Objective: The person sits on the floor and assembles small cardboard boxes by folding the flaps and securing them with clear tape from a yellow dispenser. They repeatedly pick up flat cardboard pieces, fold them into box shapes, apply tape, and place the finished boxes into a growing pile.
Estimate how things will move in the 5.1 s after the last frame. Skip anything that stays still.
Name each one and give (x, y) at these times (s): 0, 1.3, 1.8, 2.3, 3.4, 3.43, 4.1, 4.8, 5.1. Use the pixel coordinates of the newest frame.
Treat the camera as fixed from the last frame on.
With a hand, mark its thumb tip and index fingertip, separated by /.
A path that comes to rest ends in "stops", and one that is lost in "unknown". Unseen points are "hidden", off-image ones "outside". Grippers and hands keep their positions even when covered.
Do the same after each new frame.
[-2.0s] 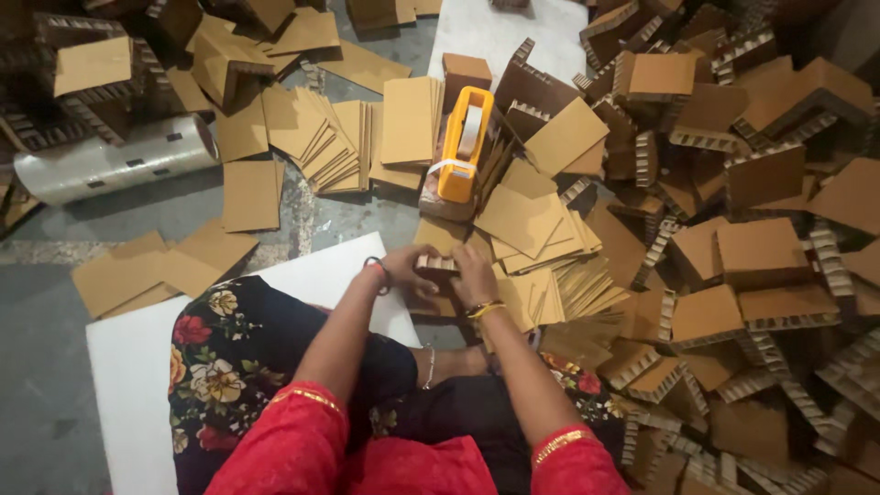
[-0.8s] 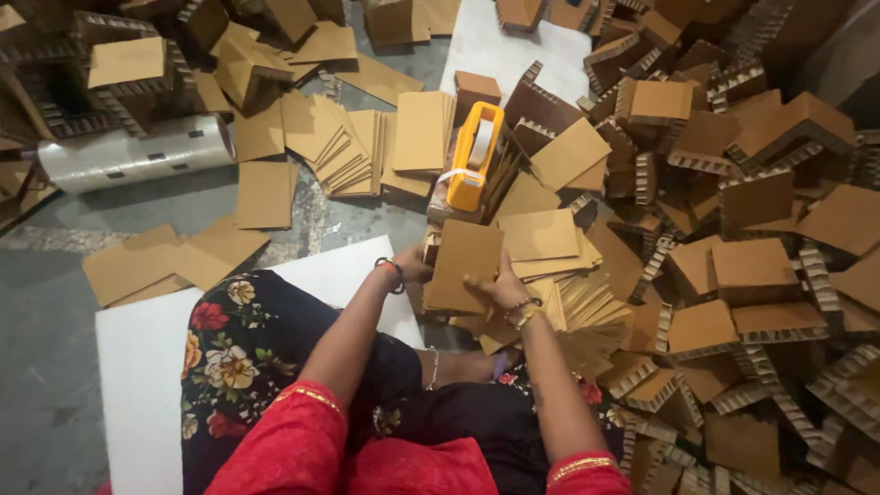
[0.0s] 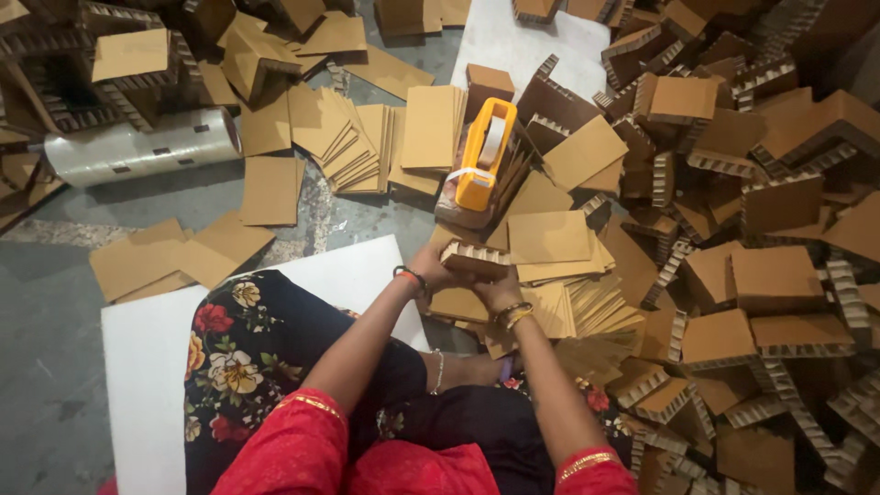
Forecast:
honeycomb cardboard corner piece: (470, 275) (462, 249) (467, 255) (474, 258) (496, 255) (495, 256) (460, 252) (467, 254) (470, 252)
tan rectangular card sheet: (462, 294) (460, 252) (460, 267) hidden hidden hidden (451, 268) (464, 268) (466, 265)
left hand: (469, 282)/(470, 254) (462, 252)/(460, 240) (462, 260)/(457, 232) (457, 258)/(462, 225) (488, 264)/(476, 235) (485, 261)/(476, 235) (451, 247)/(450, 223) (457, 250)/(459, 231) (457, 248)/(459, 227)
right hand: (469, 279)/(477, 264) (473, 235)/(493, 219) (467, 250)/(500, 224) (485, 226)/(487, 226) (521, 262)/(541, 242) (518, 262)/(541, 241) (497, 186)/(492, 186) (464, 246)/(472, 258) (481, 224)/(490, 216)

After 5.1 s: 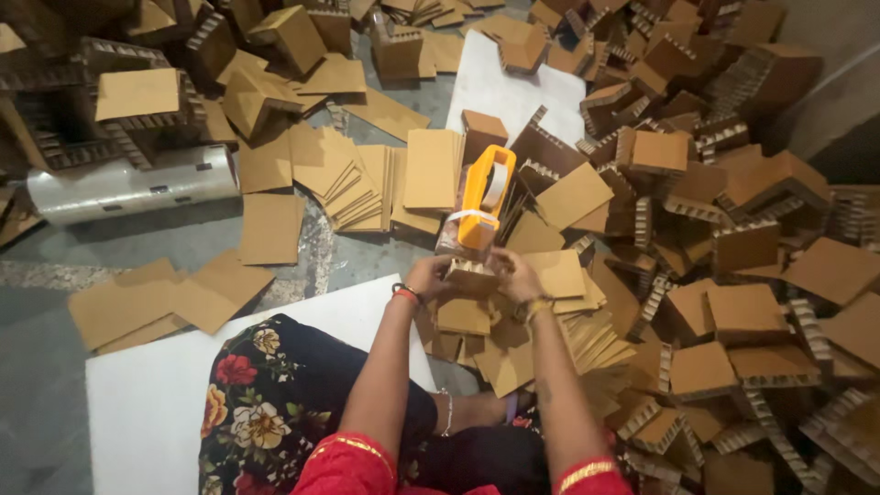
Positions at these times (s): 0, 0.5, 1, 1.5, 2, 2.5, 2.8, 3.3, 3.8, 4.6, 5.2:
honeycomb cardboard corner piece: (469, 289) (502, 297) (498, 333) (490, 294) (461, 290) (459, 296) (465, 289) (462, 286) (507, 318) hidden hidden
left hand: (454, 285)/(456, 264) (471, 282)/(489, 268) (494, 296)/(509, 293) (475, 306)/(488, 267) (465, 289)/(461, 269) (462, 287)/(459, 263) (463, 297)/(462, 263) (459, 304)/(461, 261) (484, 350)/(515, 311) (376, 186)/(310, 137) (436, 322)/(448, 290)
right hand: (483, 262)/(488, 254) (498, 269)/(495, 274) (535, 313)/(522, 293) (490, 301)/(504, 284) (497, 222)/(491, 227) (486, 270)/(481, 270) (467, 282)/(496, 258) (481, 230)/(479, 239) (508, 294)/(499, 298) (581, 228)/(585, 225) (558, 238)/(562, 237)

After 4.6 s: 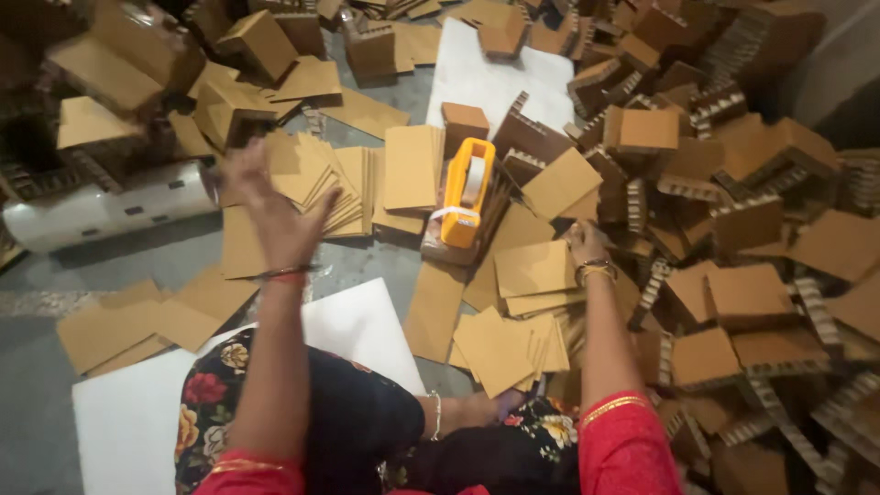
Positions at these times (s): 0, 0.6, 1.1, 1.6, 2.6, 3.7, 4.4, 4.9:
honeycomb cardboard corner piece: (583, 206) (571, 210) (651, 252) (447, 312) (433, 323) (439, 314) (422, 291) (434, 314)
tan rectangular card sheet: (532, 268) (532, 268) (532, 268) (532, 268) (532, 268) (532, 268) (510, 290) (458, 338)
left hand: (338, 191)/(262, 145) (425, 325)/(437, 291) (437, 323)/(437, 284) (418, 296)/(416, 280) (416, 291)/(418, 256) (422, 308)/(430, 284) (405, 290)/(397, 269) (432, 319)/(436, 293)
right hand: (572, 221)/(578, 217) (550, 233)/(556, 231) (675, 263)/(664, 266) (469, 311)/(463, 291) (466, 320)/(450, 298) (463, 299)/(464, 278) (518, 296)/(526, 273) (461, 319)/(479, 277)

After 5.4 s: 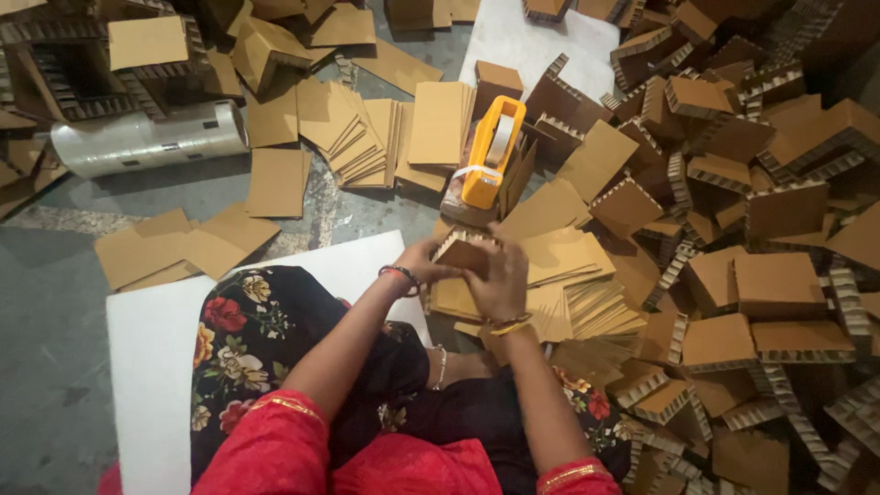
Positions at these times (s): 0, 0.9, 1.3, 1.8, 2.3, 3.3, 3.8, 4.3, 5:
honeycomb cardboard corner piece: (462, 269) (457, 259) (456, 253) (455, 251) (483, 276) (470, 280) (462, 256) (475, 267) (453, 250)
tan rectangular card sheet: (458, 286) (454, 267) (454, 257) (454, 257) hidden hidden hidden hidden hidden
left hand: (460, 273)/(454, 251) (452, 262)/(450, 243) (452, 253)/(452, 242) (450, 256)/(451, 239) (467, 269)/(471, 250) (464, 273)/(455, 253) (451, 250)/(453, 224) (478, 257)/(473, 234) (455, 229)/(453, 213)
right hand: (469, 272)/(494, 240) (502, 180)/(494, 179) (481, 235)/(476, 248) (485, 194)/(477, 205) (500, 258)/(488, 259) (474, 289)/(495, 267) (488, 266)/(522, 247) (476, 265)/(488, 250) (477, 231)/(471, 246)

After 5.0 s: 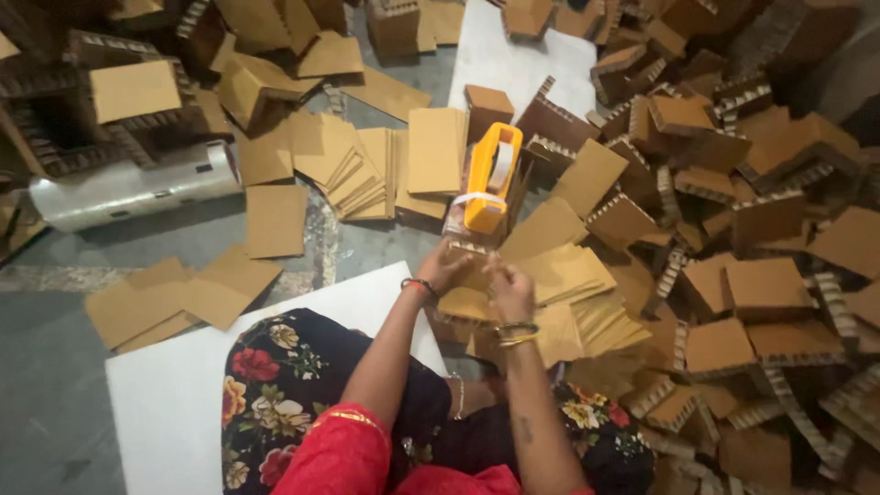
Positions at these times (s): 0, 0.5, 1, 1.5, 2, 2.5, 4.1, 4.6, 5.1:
honeycomb cardboard corner piece: (469, 279) (478, 282) (487, 278) (481, 311) (493, 294) (470, 288) (523, 338) (297, 181) hidden
left hand: (470, 259)/(465, 242) (473, 265)/(472, 246) (474, 271)/(480, 250) (490, 301)/(499, 275) (488, 320)/(491, 262) (465, 290)/(465, 261) (502, 357)/(528, 343) (283, 190)/(311, 172) (443, 278)/(434, 254)
right hand: (493, 260)/(487, 275) (485, 266)/(493, 243) (495, 249)/(490, 253) (531, 299)/(521, 269) (483, 304)/(505, 276) (505, 198)/(501, 201) (533, 305)/(515, 295) (500, 298)/(500, 291) (467, 305)/(471, 300)

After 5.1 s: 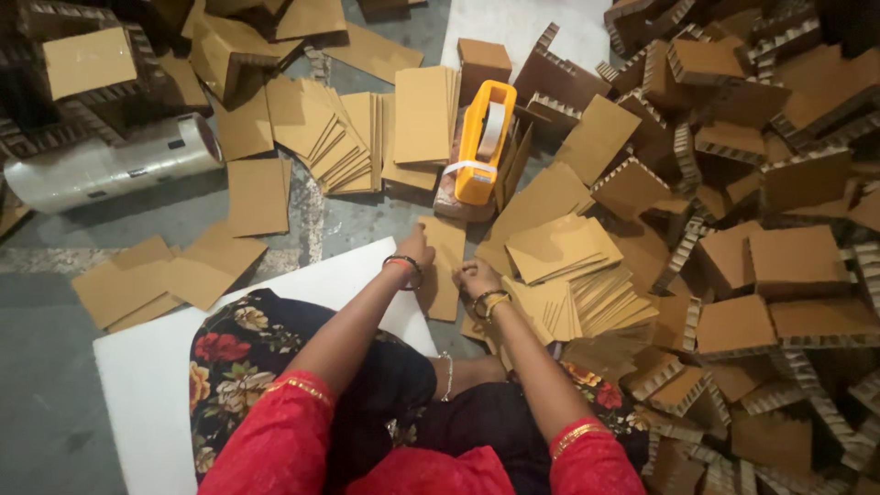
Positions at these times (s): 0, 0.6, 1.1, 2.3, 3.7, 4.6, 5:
honeycomb cardboard corner piece: (631, 188) (631, 188) (624, 180) (479, 272) (459, 259) (457, 248) (468, 246)
long tan card strip: (440, 268) (456, 268) (460, 266) (473, 223) hidden hidden hidden
tan rectangular card sheet: (553, 247) (553, 247) (553, 247) (553, 247) (559, 247) (505, 270) (471, 251)
left hand: (430, 246)/(422, 220) (441, 251)/(416, 223) (458, 256)/(462, 243) (452, 276)/(462, 211) (451, 258)/(453, 230) (449, 242)/(451, 223) (450, 243)/(457, 220)
right hand: (455, 273)/(461, 267) (478, 275)/(482, 272) (617, 185)/(656, 152) (453, 317)/(456, 308) (563, 276)/(566, 259) (518, 264)/(520, 255) (479, 290)/(466, 254)

